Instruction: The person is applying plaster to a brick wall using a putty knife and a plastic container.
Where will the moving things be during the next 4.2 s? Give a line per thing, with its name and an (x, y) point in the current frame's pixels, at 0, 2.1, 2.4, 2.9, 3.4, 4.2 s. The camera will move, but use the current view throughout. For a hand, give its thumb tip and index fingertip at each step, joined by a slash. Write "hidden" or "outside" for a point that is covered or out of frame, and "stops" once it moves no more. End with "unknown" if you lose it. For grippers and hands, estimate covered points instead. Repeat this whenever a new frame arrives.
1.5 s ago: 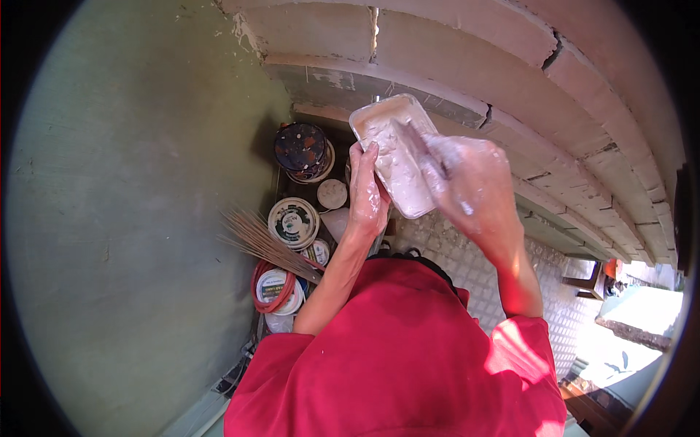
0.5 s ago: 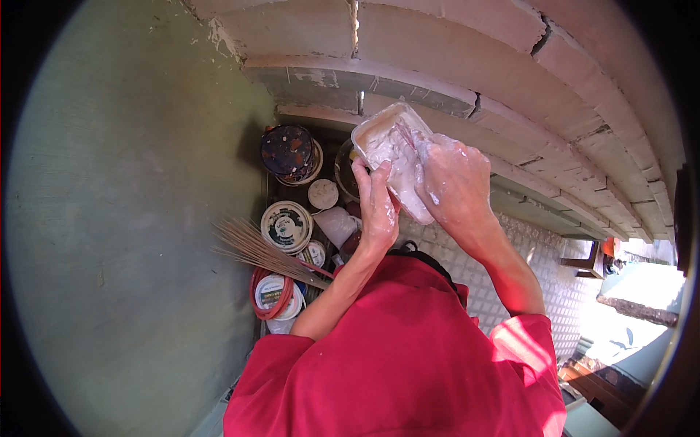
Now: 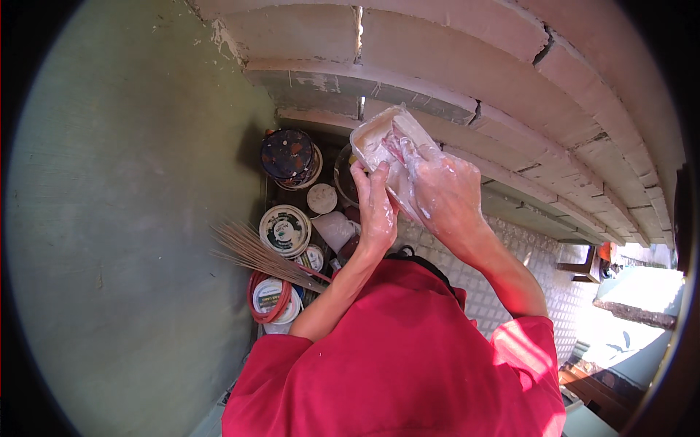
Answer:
rectangular plastic plaster container: (394, 158) (222, 42) (224, 64) (234, 77) (239, 100) (244, 123)
red plaster-coated putty knife: (399, 147) outside outside outside hidden outside
left hand: (377, 166)/(374, 155) (168, 56)/(198, 39) (173, 78)/(202, 58) (180, 92)/(212, 69) (185, 116)/(216, 91) (191, 140)/(221, 114)
right hand: (412, 185)/(411, 161) outside outside outside outside outside

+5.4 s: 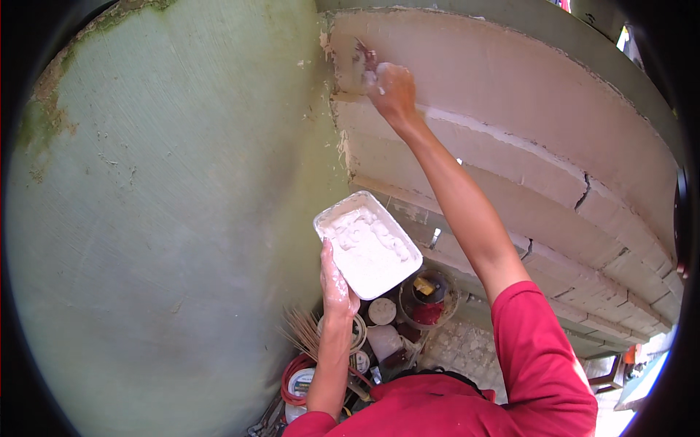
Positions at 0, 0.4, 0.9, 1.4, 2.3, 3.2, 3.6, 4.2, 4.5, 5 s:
rectangular plastic plaster container: hidden (371, 246) (382, 250) (385, 253) hidden (380, 266) (387, 265) (398, 262) (394, 267) (400, 274)
red plaster-coated putty knife: (365, 59) (352, 57) (477, 78) (490, 90) (419, 53) (489, 98) (378, 68) (449, 50) (514, 76) (524, 71)
right hand: (370, 75)/(381, 82) (362, 71)/(370, 78) (469, 91)/(473, 102) (478, 101)/(488, 109) (427, 67)/(439, 76) (483, 111)/(488, 116) (382, 87)/(390, 88) (452, 69)/(461, 73) (504, 90)/(515, 94) (516, 95)/(524, 93)

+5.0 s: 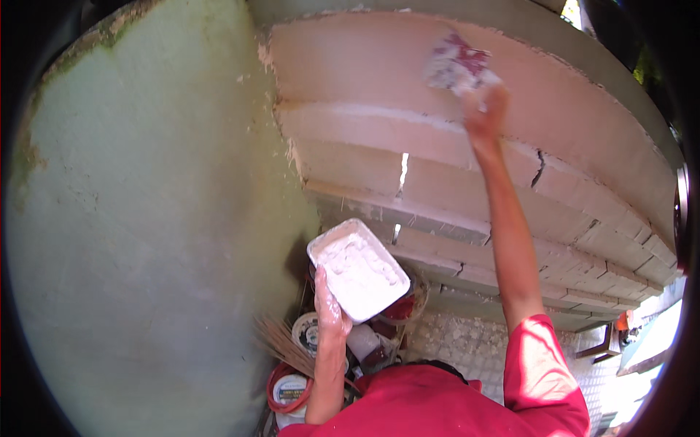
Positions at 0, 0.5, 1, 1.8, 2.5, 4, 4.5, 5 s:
rectangular plastic plaster container: (359, 270) (407, 270) (426, 283) (423, 280) (415, 279) (335, 228) (322, 183) (315, 183)
red plaster-coated putty knife: (459, 62) (446, 238) (453, 268) (424, 274) (418, 268) (369, 218) (306, 127) (289, 117)
left hand: (317, 268)/(336, 254) (375, 264)/(393, 254) (396, 272)/(412, 263) (407, 285)/(410, 276) (404, 286)/(404, 280) (310, 234)/(319, 226) (286, 185)/(298, 185) (284, 180)/(295, 181)
right hand: (453, 86)/(461, 83) (452, 252)/(454, 253) (461, 280)/(463, 280) (433, 300)/(438, 294) (420, 298)/(430, 288) (380, 241)/(380, 228) (322, 128)/(325, 120) (307, 120)/(302, 111)

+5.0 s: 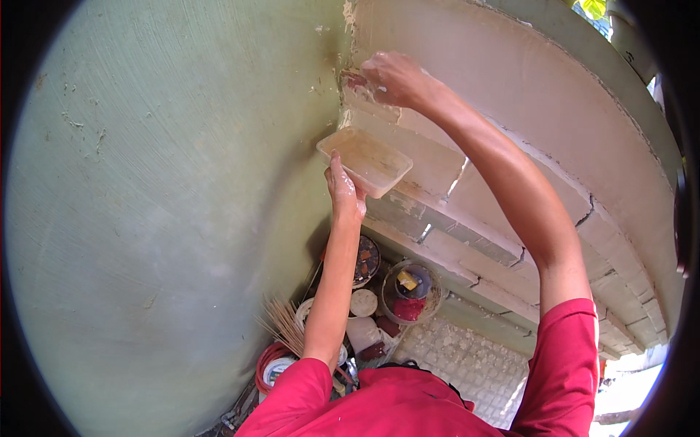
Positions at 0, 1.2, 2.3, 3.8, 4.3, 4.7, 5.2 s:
rectangular plastic plaster container: (365, 162) (368, 189) (363, 208) (360, 244) (362, 244) (369, 254) (400, 266)
red plaster-coated putty knife: (357, 82) (343, 88) (352, 61) (410, 106) (396, 96) (458, 153) (438, 233)
left hand: (333, 152)/(340, 154) (332, 182)/(338, 183) (327, 205)/(339, 198) (323, 243)/(336, 235) (324, 245)/(336, 235) (333, 250)/(347, 239) (366, 260)/(380, 248)
right hand: (377, 91)/(374, 79) (361, 89)/(354, 81) (372, 74)/(359, 66) (411, 123)/(417, 130) (400, 116)/(408, 124) (458, 176)/(463, 177) (450, 245)/(458, 241)

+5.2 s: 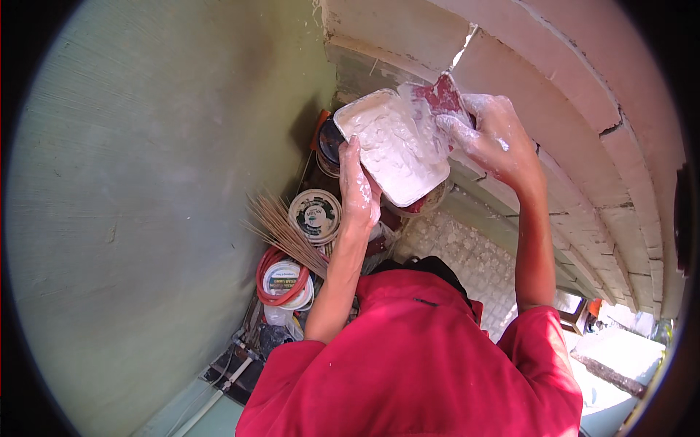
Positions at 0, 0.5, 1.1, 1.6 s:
rectangular plastic plaster container: (390, 147) (399, 150) (374, 126) (354, 48)
red plaster-coated putty knife: (435, 105) (409, 141) (382, 121) (402, 17)
left hand: (348, 141)/(366, 128) (381, 154)/(382, 144) (349, 136)/(357, 124) (320, 45)/(333, 47)
right hand: (451, 120)/(461, 117) (426, 170)/(428, 161) (407, 155)/(408, 134) (407, 39)/(412, 33)

